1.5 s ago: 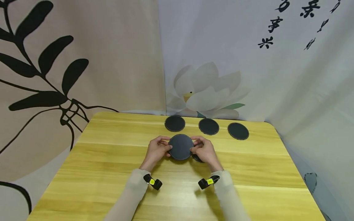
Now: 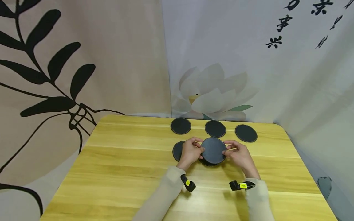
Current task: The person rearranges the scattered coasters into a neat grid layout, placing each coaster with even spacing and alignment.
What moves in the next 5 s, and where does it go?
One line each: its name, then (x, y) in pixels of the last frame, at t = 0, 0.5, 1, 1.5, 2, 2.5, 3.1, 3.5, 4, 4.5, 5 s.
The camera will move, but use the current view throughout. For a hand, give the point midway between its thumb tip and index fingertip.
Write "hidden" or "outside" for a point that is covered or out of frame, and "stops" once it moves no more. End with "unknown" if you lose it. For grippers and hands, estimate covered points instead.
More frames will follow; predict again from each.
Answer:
round black coaster: (213, 150) (218, 150) (223, 151) (227, 152) (232, 154) (233, 155) stops
left hand: (201, 145) (205, 145) (210, 146) (214, 148) (218, 148) (219, 150) (219, 150) (219, 150) (219, 150) (219, 149) (207, 142)
right hand: (219, 147) (223, 147) (229, 147) (233, 148) (237, 150) (238, 151) (239, 152) (239, 152) (238, 152) (239, 151) (233, 145)

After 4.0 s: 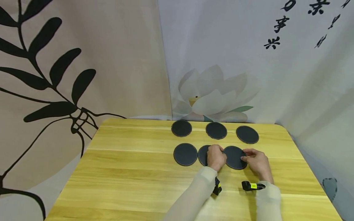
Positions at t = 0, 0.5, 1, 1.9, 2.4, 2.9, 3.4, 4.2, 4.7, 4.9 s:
left hand: (220, 152) (219, 150) (207, 143) (179, 134) (171, 131) (169, 126) stops
right hand: (239, 154) (240, 152) (233, 147) (207, 140) (198, 136) (193, 131) (190, 128) stops

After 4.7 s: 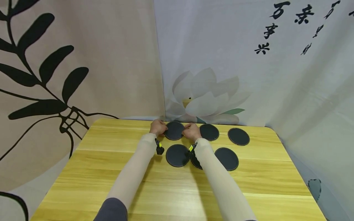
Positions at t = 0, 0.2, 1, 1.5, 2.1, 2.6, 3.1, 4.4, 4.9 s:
round black coaster: (175, 131) (175, 131) (175, 131) (176, 132) (177, 135) (177, 139) (176, 144) (176, 161) (176, 168)
left hand: (163, 127) (163, 127) (162, 129) (163, 129) (164, 132) (164, 136) (163, 141) (162, 157) (162, 164)
right hand: (180, 130) (181, 130) (181, 131) (182, 131) (184, 134) (184, 137) (183, 141) (183, 158) (184, 165)

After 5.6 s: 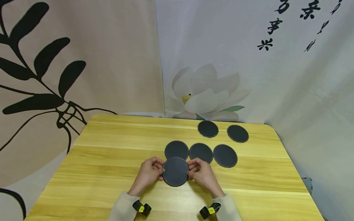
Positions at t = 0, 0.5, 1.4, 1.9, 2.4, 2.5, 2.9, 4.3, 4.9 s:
round black coaster: (176, 171) (176, 175) (174, 178) stops
left hand: (161, 167) (161, 171) (161, 174) (160, 173) (160, 172) (160, 172) (160, 171) (175, 139) (181, 131)
right hand: (185, 169) (185, 173) (183, 176) (183, 176) (183, 176) (182, 176) (182, 173) (198, 143) (204, 134)

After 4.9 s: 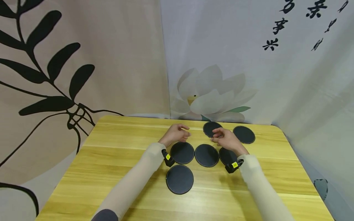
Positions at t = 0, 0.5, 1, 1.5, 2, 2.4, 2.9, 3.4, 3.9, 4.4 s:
left hand: (187, 131) (190, 128) (194, 126) (198, 127) (201, 128) (200, 129) (200, 129) (200, 128) (198, 129) (196, 129)
right hand: (209, 135) (215, 130) (218, 126) (218, 127) (217, 128) (216, 129) stops

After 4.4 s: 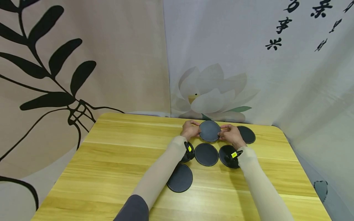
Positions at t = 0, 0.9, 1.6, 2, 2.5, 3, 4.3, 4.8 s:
round black coaster: (210, 131) (208, 134) (205, 141) (205, 145) (205, 151) (204, 157) (204, 174) (205, 177)
left hand: (197, 128) (195, 131) (192, 137) (192, 141) (192, 147) (190, 155) (189, 169) (188, 172)
right hand: (216, 130) (215, 133) (212, 140) (212, 144) (213, 148) (212, 155) (212, 172) (212, 175)

